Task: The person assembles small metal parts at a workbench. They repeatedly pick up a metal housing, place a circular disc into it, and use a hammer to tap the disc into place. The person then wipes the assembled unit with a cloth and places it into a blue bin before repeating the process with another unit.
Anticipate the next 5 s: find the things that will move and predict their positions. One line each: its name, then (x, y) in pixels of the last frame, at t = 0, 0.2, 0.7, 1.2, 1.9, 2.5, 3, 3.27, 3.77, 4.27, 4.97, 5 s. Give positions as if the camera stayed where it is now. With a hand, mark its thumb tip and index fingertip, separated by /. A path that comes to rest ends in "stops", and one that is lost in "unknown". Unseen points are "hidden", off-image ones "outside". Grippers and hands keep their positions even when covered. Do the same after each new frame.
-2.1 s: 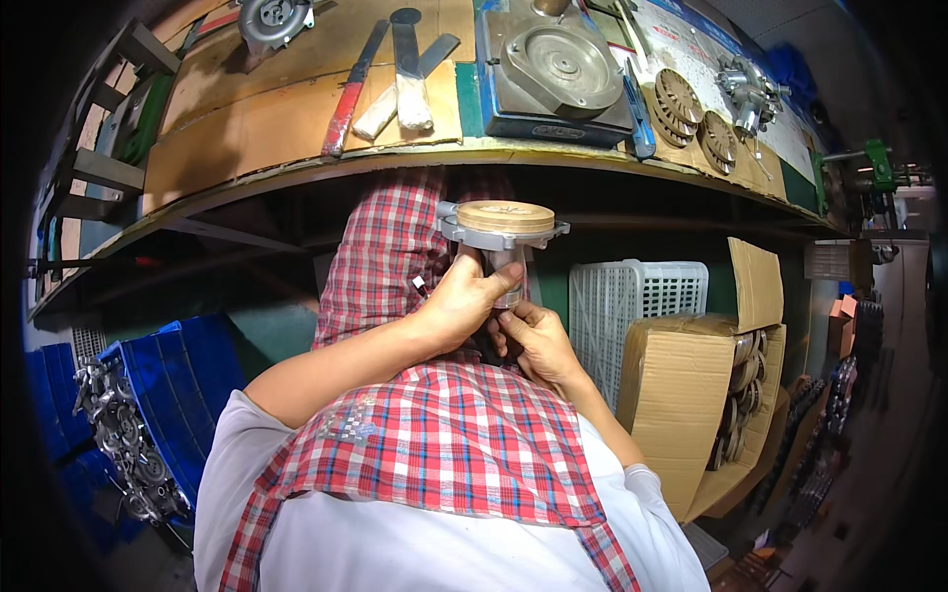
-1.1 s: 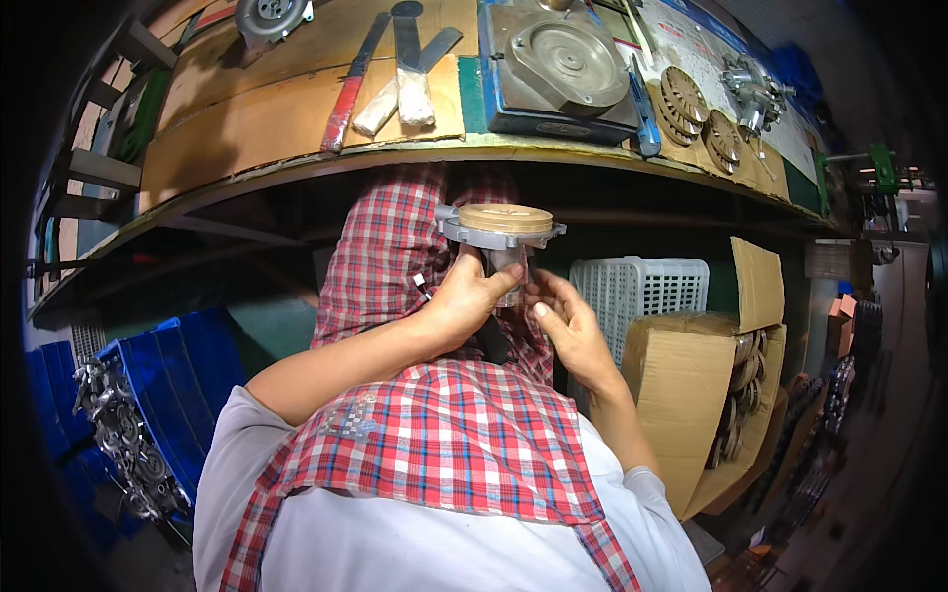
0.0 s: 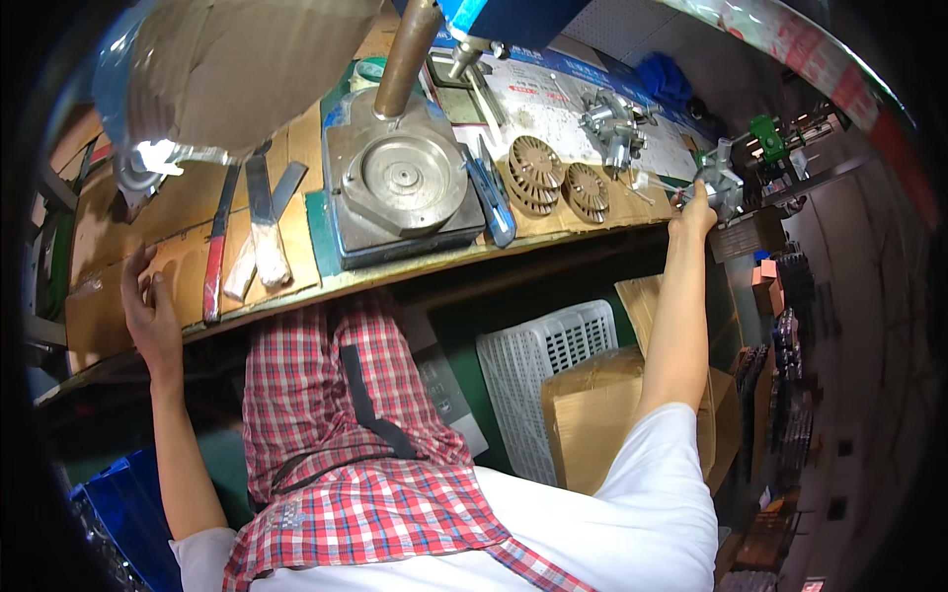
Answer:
metal pump housing with brass disc: (717, 184) (683, 189) (629, 131) (608, 117) stops
metal pump housing with wire: (141, 175) (141, 175) (141, 175) (141, 175) (141, 175) (158, 198) (152, 252) (147, 246) (306, 388) (325, 367) (353, 361) (356, 360)
brass vaned disc: (587, 188) (587, 188) (587, 188) (587, 188) (404, 167) stops
white toothbrush: (484, 104) (484, 104) (484, 104) (484, 104) hidden hidden (493, 85) (500, 131) (348, 357) (374, 343) (519, 100) (507, 96)
left hand: (150, 273)/(142, 245) (156, 270)/(144, 248) (156, 272)/(141, 242) (163, 273)/(153, 257) (149, 252)/(132, 230) (132, 211)/(138, 200) (165, 292)/(145, 232) (154, 259)/(137, 235) (347, 421)/(313, 354) (357, 392)/(333, 359) (378, 396)/(375, 372) (382, 399)/(380, 376)
right hand: (696, 178)/(690, 184) (666, 188)/(675, 189) (630, 129)/(626, 134) (584, 168)/(606, 151) (400, 195)/(407, 158) (514, 122)/(517, 110) (500, 90)/(501, 75) (502, 175)/(492, 146) (424, 387)/(387, 368) (442, 378)/(402, 354) (525, 131)/(517, 104) (520, 126)/(512, 101)

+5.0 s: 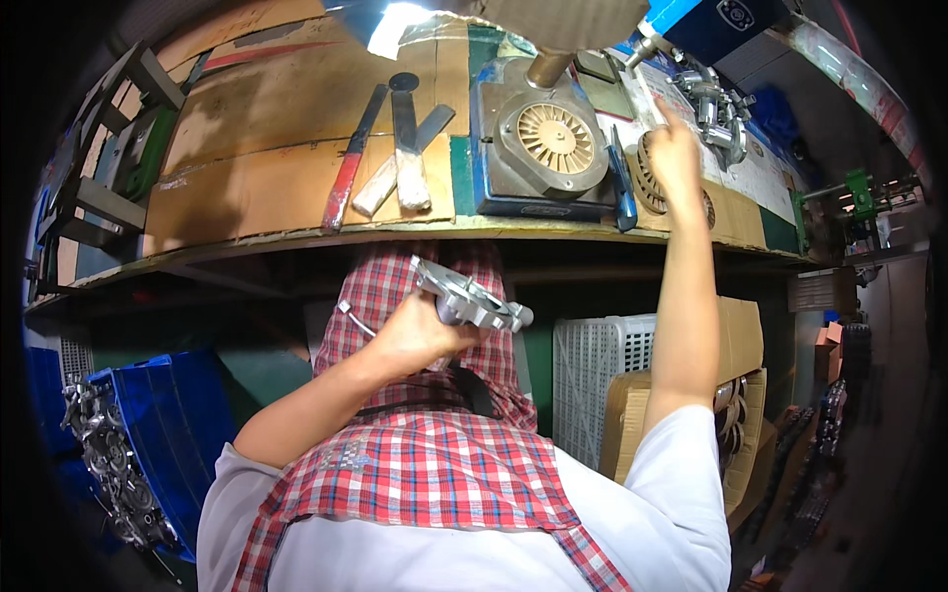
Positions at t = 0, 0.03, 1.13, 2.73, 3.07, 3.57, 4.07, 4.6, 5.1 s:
metal pump housing with wire: (464, 300) (467, 301) (580, 177) (573, 135) (568, 137) stops
white toothbrush: (652, 101) (638, 94) (609, 100) stops
tape-wrapped press lever: (867, 96) (867, 96) (867, 96) (912, 207) (833, 274) (810, 217) (765, 245) (755, 236) (759, 237)
left hand: (478, 340)/(479, 318) (481, 344)/(483, 323) (509, 257)/(497, 231) (612, 127)/(570, 79) (604, 128)/(564, 84) (787, 419)/(846, 377) (730, 512)/(746, 478) (719, 507)/(726, 475) (713, 512)/(736, 476)
right hand: (655, 129)/(648, 103) (648, 124)/(642, 100) (556, 193)/(602, 143) unknown

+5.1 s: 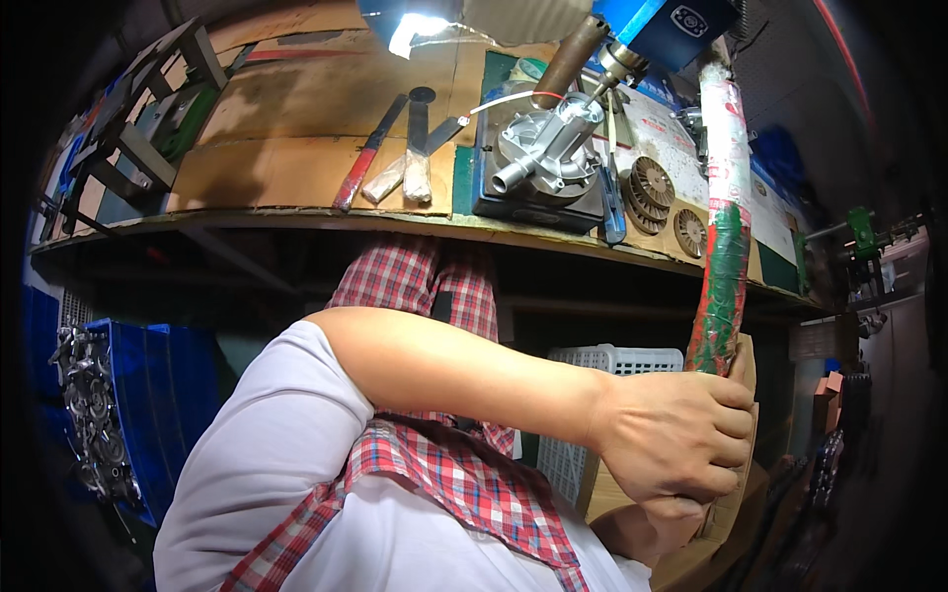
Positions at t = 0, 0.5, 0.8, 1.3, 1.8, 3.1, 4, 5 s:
metal pump housing with wire: (551, 144) (551, 144) (549, 141) (551, 175) (494, 283) (469, 316) (584, 157) (556, 146)
brass vaned disc: hidden hidden hidden hidden (498, 255) (468, 290) hidden hidden
tape-wrapped press lever: (727, 222) (878, 113) (859, 104) (859, 104) (859, 104) (859, 104) (859, 104) (852, 244)
left hand: (688, 521)/(715, 483) (576, 323)/(627, 314) (434, 208)/(446, 172) (481, 208)/(509, 218) (502, 297)/(513, 276) (481, 334)/(506, 321) (475, 180)/(480, 173) (551, 218)/(566, 185)

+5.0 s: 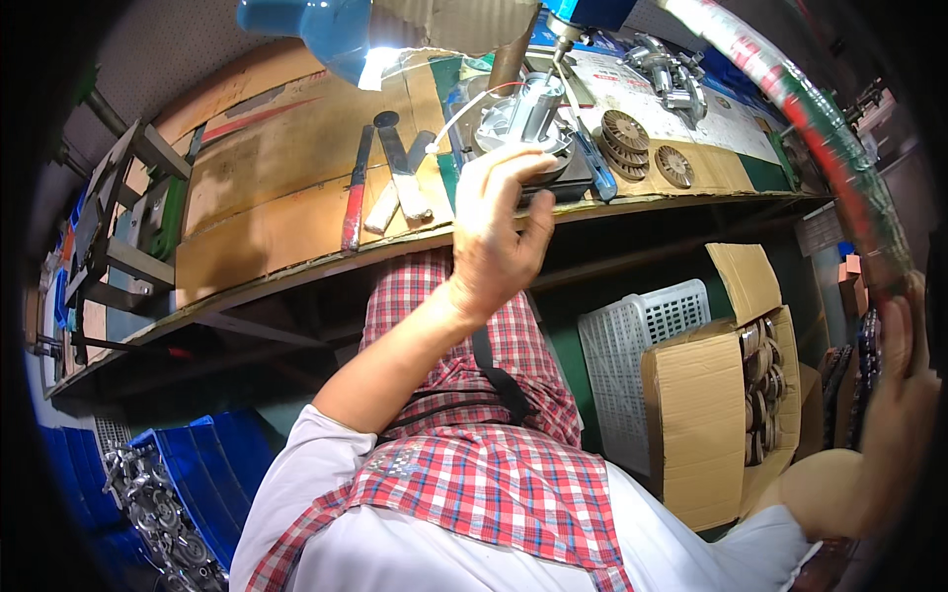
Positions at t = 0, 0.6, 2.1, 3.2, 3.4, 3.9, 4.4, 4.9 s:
metal pump housing with wire: (526, 124) (526, 124) (526, 124) (525, 278) (513, 284) (487, 314) (492, 322) (483, 318)
brass vaned disc: hidden hidden hidden (514, 248) (505, 257) (479, 289) (482, 299) (474, 295)
tape-wrapped press lever: (822, 133) (687, 146) (808, 20) (809, 12) stops
left hand: (549, 197)/(554, 164) (826, 328)/(875, 269) (522, 265)/(533, 227) (531, 283)/(541, 258) (534, 300)/(539, 273) (492, 333)/(521, 306) (493, 342)/(523, 314) (485, 337)/(516, 309)
right hand: (873, 325)/(892, 275) (691, 350)/(725, 300) (763, 70)/(766, 51) (566, 323)/(544, 316) (567, 348)/(558, 330) (508, 373)/(500, 387) (498, 388)/(500, 387) (524, 367)/(526, 363)

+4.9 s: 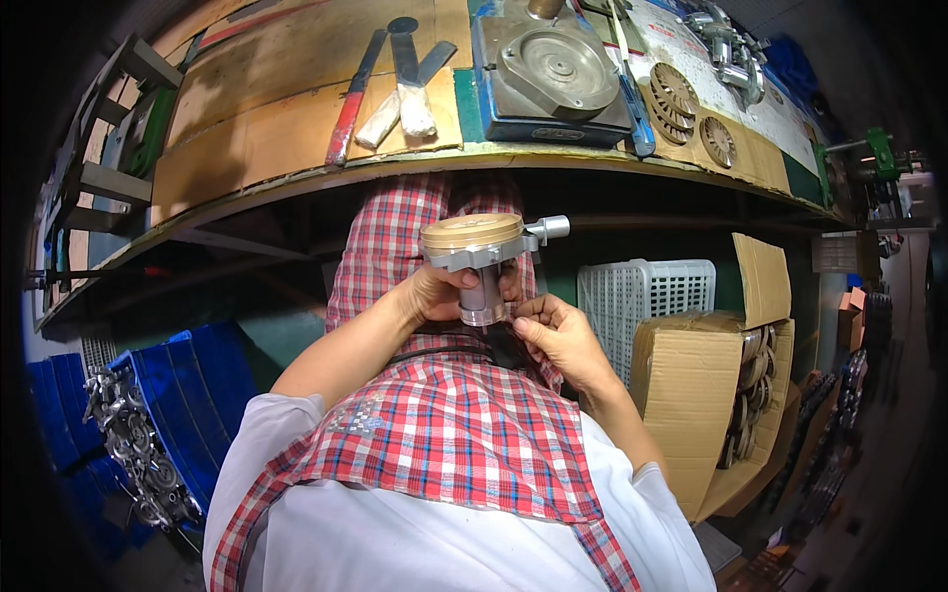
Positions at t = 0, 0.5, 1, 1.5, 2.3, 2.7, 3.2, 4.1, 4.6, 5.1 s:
metal pump housing with wire: (477, 259) (480, 259) (485, 256) (490, 261) (840, 171) (770, 122) (769, 116) (769, 116) (769, 116) hidden
brass vaned disc: (717, 142) (717, 142) (717, 142) (717, 142) (717, 142) (717, 142) (717, 142) (675, 94) (669, 93) (545, 55)
left hand: (475, 284)/(516, 255) (479, 284)/(514, 259) (484, 285)/(521, 248) (490, 288)/(533, 240) (266, 131)/(260, 115) (267, 152)/(244, 133) (269, 138)/(262, 122) (297, 126)/(293, 111) (299, 129)/(296, 113) (288, 143)/(284, 127)
right hand: (514, 320)/(516, 315) (507, 322)/(510, 322) (531, 296)/(540, 279) (488, 310)/(508, 277) (810, 152)/(818, 181) (762, 120)/(780, 142) (725, 132)/(742, 122) (640, 98)/(634, 74) (639, 86)/(643, 62) (565, 95)/(573, 67)

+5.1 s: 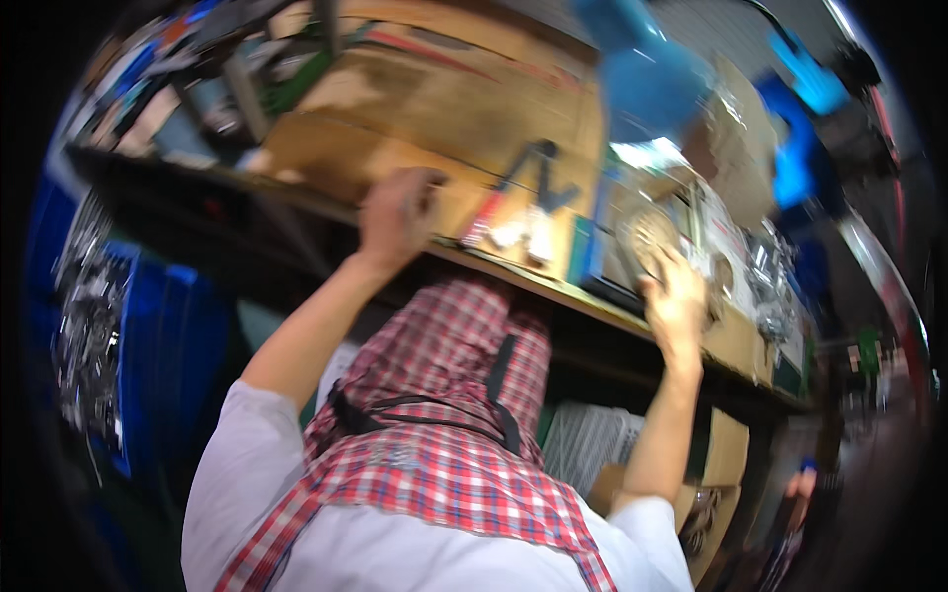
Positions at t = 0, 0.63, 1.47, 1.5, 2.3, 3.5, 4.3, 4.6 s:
metal pump housing with wire: hidden hidden (72, 313) (75, 305) (476, 87) stops
metal pump housing with wire: hidden hidden hidden hidden hidden (70, 320) (271, 176) (374, 73)
left hand: (430, 194)/(436, 179) (110, 280)/(88, 291) (83, 326)/(77, 334) (85, 325)/(77, 332) (438, 107)/(411, 66) (71, 321)/(66, 331) (206, 158)/(220, 151) (365, 49)/(339, 44)
right hand: (647, 275)/(661, 255) (649, 258)/(662, 226) (648, 255)/(659, 227) (645, 254)/(657, 226) (645, 255)/(657, 226) (670, 253)/(679, 230) (641, 256)/(659, 228) (645, 253)/(657, 224)

